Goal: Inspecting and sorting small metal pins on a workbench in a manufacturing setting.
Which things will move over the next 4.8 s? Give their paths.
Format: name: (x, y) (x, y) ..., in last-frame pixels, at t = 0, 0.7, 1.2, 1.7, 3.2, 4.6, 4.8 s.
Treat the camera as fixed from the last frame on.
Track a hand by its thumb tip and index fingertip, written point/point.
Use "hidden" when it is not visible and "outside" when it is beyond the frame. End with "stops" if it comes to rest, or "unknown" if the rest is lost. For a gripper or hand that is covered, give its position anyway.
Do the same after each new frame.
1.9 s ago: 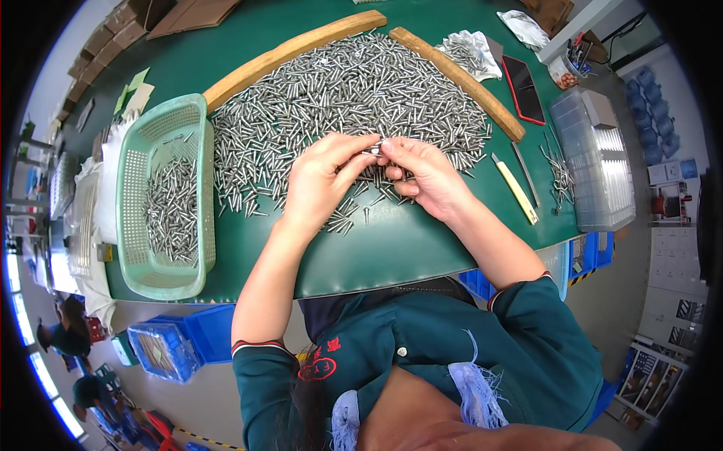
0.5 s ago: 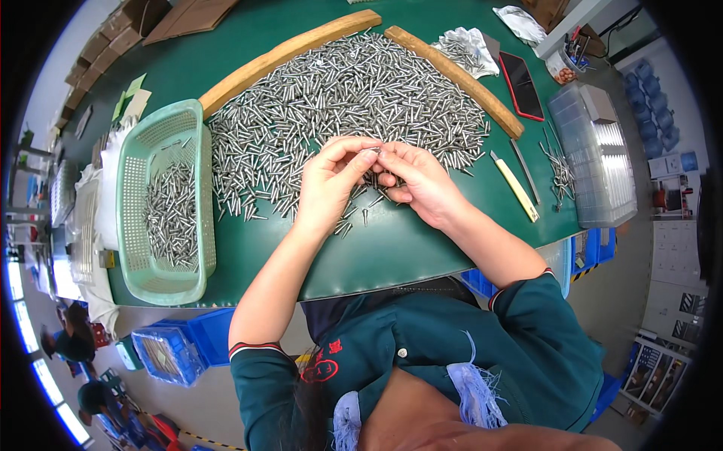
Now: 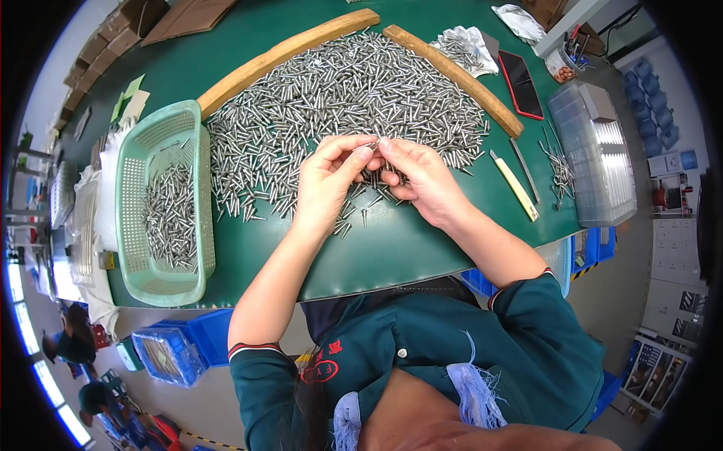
small metal pin: hidden hidden hidden (343, 155) (369, 148) (366, 149) (373, 154)
left hand: (367, 152)/(371, 140) (368, 150)/(374, 136) (365, 161)/(359, 123) (343, 165)/(339, 149) (357, 149)/(361, 132) (365, 153)/(372, 144) (370, 164)/(375, 146)
right hand: (383, 145)/(373, 159) (386, 139)/(375, 156) (390, 137)/(383, 148) (400, 130)/(387, 137) (382, 145)/(374, 155) (377, 153)/(374, 163) (375, 157)/(374, 169)

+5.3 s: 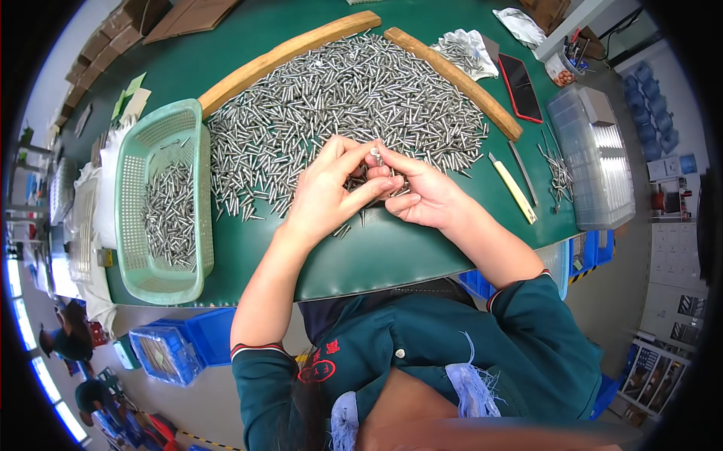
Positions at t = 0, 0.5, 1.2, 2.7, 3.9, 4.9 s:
handful of metal pins: (399, 189) (408, 179) hidden (397, 160) (393, 168) (384, 176)
left hand: (384, 180)/(377, 145) (391, 174)/(387, 139) (403, 128)/(374, 101) (344, 133)/(342, 127) (341, 146)/(343, 135) (353, 151)/(349, 139)
right hand: (383, 147)/(374, 160) (400, 136)/(385, 145) (409, 82)/(406, 87) (393, 118)/(374, 132) (379, 136)/(369, 139) (366, 146)/(356, 149)

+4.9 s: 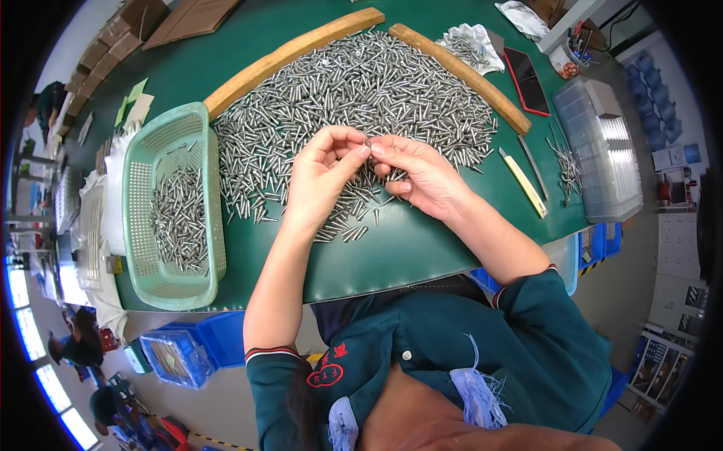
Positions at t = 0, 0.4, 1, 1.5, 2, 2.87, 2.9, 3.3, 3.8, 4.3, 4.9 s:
small metal pin: (368, 142) (368, 140) (388, 140) hidden hidden hidden hidden hidden hidden hidden hidden
small metal pin: hidden hidden hidden (356, 136) (367, 144) (372, 142) (373, 142) (379, 149) (390, 142) hidden hidden
left hand: (365, 151)/(360, 138) (366, 151)/(358, 133) (339, 206)/(340, 156) (347, 148)/(344, 135) (366, 153)/(368, 136) (369, 155)/(371, 138) (370, 156)/(371, 138) (378, 162)/(370, 140) (365, 194)/(350, 149) (346, 151)/(343, 142) (360, 145)/(364, 135)
right hand: (379, 145)/(368, 149) (379, 143)/(369, 153) (393, 130)/(379, 136) (389, 135)/(373, 138) (382, 140)/(375, 151) (378, 140)/(376, 161) (378, 140)/(376, 161) (383, 139)/(371, 155) (395, 132)/(375, 138) (393, 127)/(379, 141) (382, 141)/(372, 154)

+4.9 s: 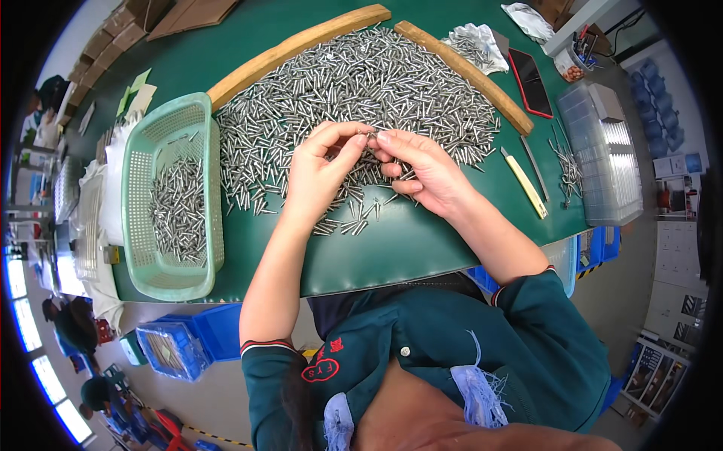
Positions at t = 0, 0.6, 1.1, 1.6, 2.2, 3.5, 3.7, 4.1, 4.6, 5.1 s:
small metal pin: hidden hidden hidden hidden (351, 144) (375, 137) (371, 130) (371, 132) (383, 140) hidden
left hand: (363, 140)/(368, 130) (367, 144)/(372, 130) (366, 147)/(367, 134) (373, 153)/(362, 129) (351, 150)/(349, 139) (366, 142)/(370, 129) (362, 138)/(364, 127) (362, 138)/(367, 128) (380, 155)/(378, 131) (378, 179)/(359, 125)
right hand: (385, 136)/(375, 149) (379, 139)/(377, 156) (381, 136)/(375, 156) (394, 128)/(376, 140) (405, 114)/(390, 128) (382, 137)/(378, 145) (384, 135)/(375, 141) (383, 136)/(374, 143) (391, 130)/(382, 144) (405, 119)/(406, 139)

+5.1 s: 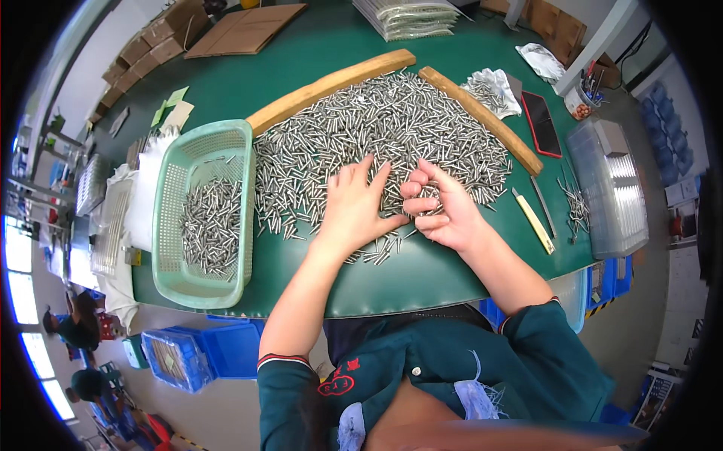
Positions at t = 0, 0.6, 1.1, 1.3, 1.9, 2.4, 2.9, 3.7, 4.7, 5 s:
small metal pin: hidden (384, 164) (405, 174) (396, 176) (399, 170) (398, 171) (396, 171) (397, 178) (409, 171) hidden
left hand: (398, 214)/(384, 164) (381, 175)/(378, 161) (403, 191)/(404, 169) (388, 177)/(390, 167) (388, 178)/(390, 170) (392, 177)/(393, 167) (386, 177)/(385, 161) (391, 184)/(397, 173) (381, 221)/(377, 180) (381, 195)/(381, 184)
right hand: (426, 160)/(426, 178) (416, 167)/(400, 177) (409, 172)/(404, 181) (406, 174)/(401, 181) (416, 168)/(400, 166) (405, 177)/(396, 182) (409, 173)/(397, 177) (401, 183)/(397, 192) (416, 165)/(409, 176) (420, 161)/(409, 175)

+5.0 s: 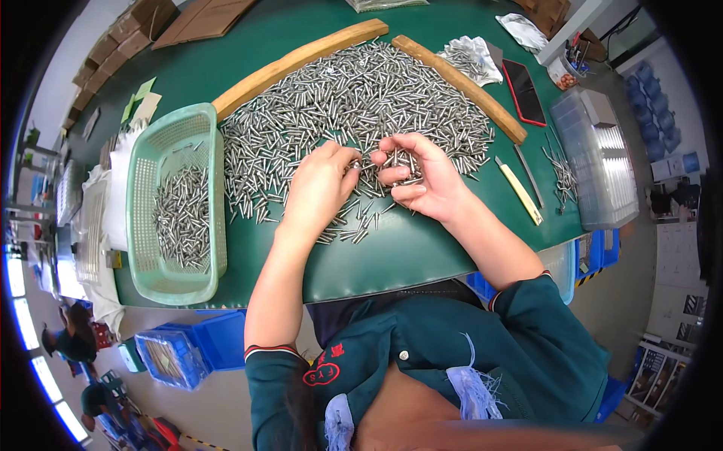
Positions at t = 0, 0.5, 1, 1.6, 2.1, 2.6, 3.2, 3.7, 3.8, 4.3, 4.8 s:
handful of metal pins: (406, 169) (403, 183) (406, 178) hidden hidden (405, 179) (407, 167) (194, 212) (176, 226) hidden hidden
small metal pin: (357, 165) (376, 149) (372, 152) (369, 157) (369, 156) (379, 150) hidden hidden hidden hidden hidden
small metal pin: hidden hidden hidden hidden hidden hidden hidden hidden hidden (342, 111) (323, 123)
left hand: (357, 170)/(356, 158) (367, 159)/(369, 138) (360, 156)/(360, 147) (365, 159)/(360, 124) (368, 160)/(359, 120) (367, 160)/(352, 113) (347, 132)/(344, 114) (350, 124)/(347, 108) (354, 124)/(348, 104) (345, 120)/(343, 104) (324, 132)/(323, 117)
right hand: (397, 132)/(385, 147) (378, 149)/(375, 163) (380, 150)/(375, 150) (377, 156)/(371, 154) (378, 156)/(371, 153) (389, 144)/(380, 147) (399, 134)/(391, 137) (163, 172)/(183, 173) (148, 185)/(177, 173) (516, 51)/(529, 56) (499, 93)/(529, 93)

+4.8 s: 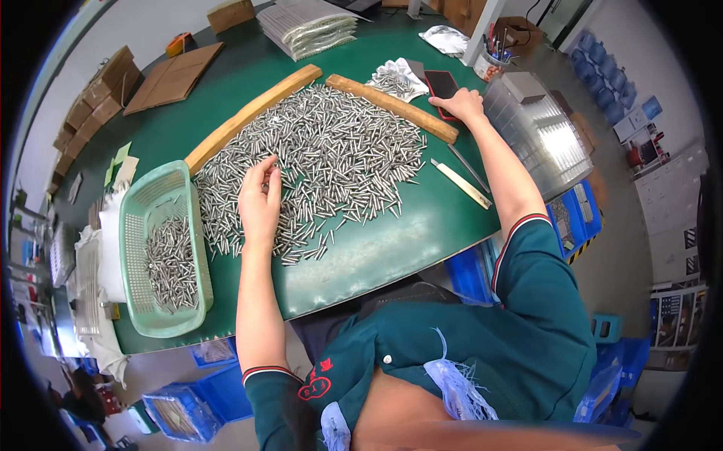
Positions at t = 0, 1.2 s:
left hand: (277, 171)/(274, 158) (274, 139)/(259, 118)
right hand: (431, 103)/(461, 95) (347, 178)/(338, 131)

